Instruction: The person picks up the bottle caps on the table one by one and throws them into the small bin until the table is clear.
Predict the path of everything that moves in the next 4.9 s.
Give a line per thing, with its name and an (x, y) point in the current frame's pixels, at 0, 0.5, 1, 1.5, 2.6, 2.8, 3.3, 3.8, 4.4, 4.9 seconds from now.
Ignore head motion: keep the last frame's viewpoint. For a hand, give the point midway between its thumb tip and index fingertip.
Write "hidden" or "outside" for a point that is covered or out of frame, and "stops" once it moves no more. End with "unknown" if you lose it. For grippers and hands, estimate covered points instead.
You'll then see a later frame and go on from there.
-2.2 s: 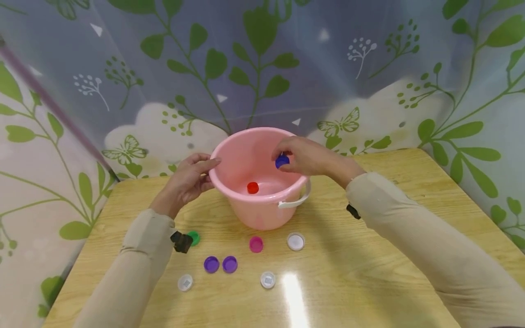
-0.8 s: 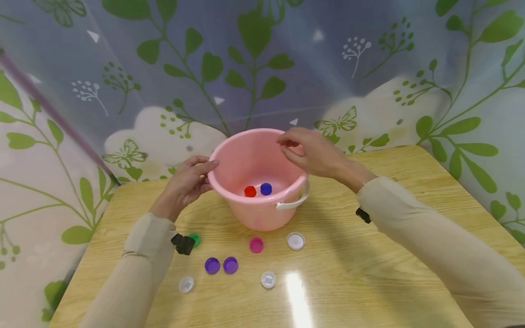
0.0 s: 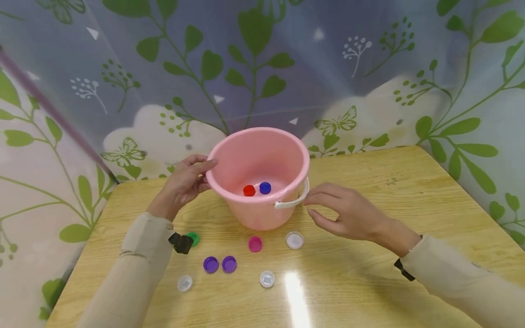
white bottle cap: (294, 241) (294, 241) (294, 244) (293, 245) (299, 244) (298, 240) (298, 189) (280, 150) (272, 145) (272, 153)
right hand: (304, 207) (292, 237) (289, 242) (288, 244) (292, 244) (293, 240) (293, 191) (277, 153) (265, 148) (264, 154)

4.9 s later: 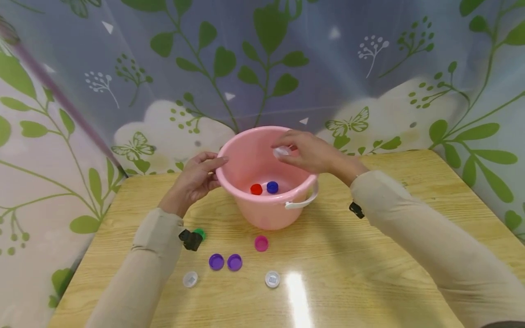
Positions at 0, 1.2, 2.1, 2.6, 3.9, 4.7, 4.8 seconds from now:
white bottle cap: (282, 152) hidden (293, 189) stops
right hand: (274, 153) (276, 152) (301, 138) (302, 145) stops

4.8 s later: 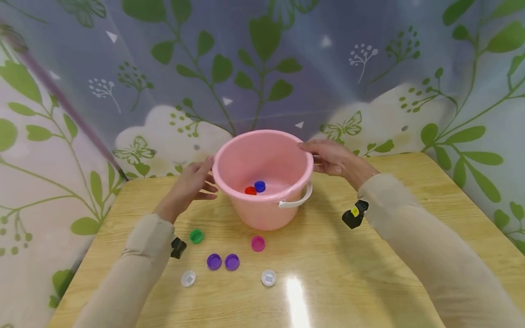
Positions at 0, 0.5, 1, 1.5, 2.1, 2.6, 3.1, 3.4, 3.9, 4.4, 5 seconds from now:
green bottle cap: (196, 236) (196, 236) (197, 236) (196, 235) (187, 211) (195, 164) (227, 158) (240, 163) (254, 175) (256, 178) (261, 193)
left hand: (218, 164) (206, 216) (206, 233) (205, 235) (195, 207) (205, 164) (236, 159) (248, 164) (260, 176) stops

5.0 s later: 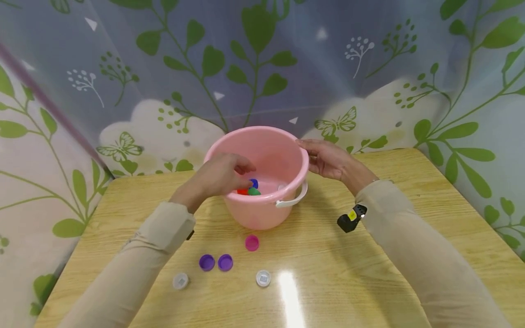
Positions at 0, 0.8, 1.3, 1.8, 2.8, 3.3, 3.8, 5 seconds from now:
white bottle cap with printed code: (180, 281) (180, 281) (180, 281) (180, 281) (183, 290) (179, 291) (166, 272) (218, 164)
left hand: (255, 177) (233, 150) (186, 194) (191, 244) (193, 284) (192, 284) (183, 265) (231, 164)

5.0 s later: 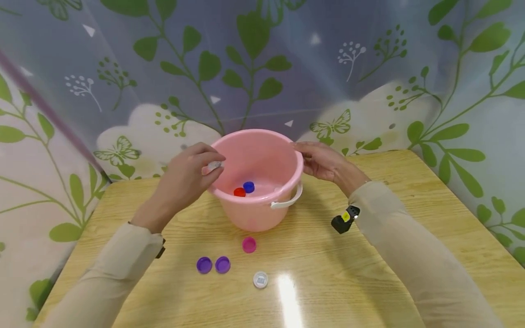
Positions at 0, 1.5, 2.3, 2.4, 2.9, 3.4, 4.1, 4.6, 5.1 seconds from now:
white bottle cap with printed code: (214, 166) (249, 180) hidden hidden hidden hidden hidden hidden hidden
left hand: (227, 166) (257, 182) (256, 176) (256, 172) (231, 152) (196, 198) (212, 263) stops

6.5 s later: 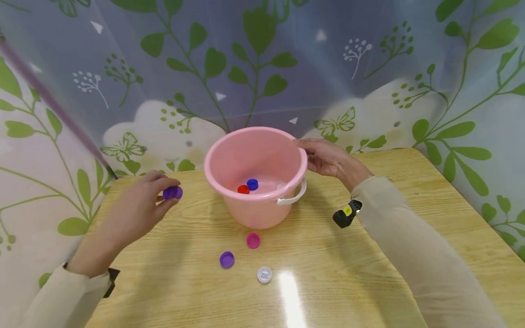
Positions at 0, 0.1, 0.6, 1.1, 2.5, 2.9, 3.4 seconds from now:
purple bottle cap: (172, 193) (174, 182) (209, 159) (246, 164) (259, 176) (258, 177) (269, 191)
left hand: (185, 193) (186, 184) (219, 163) (253, 167) (266, 178) (264, 178) (259, 172)

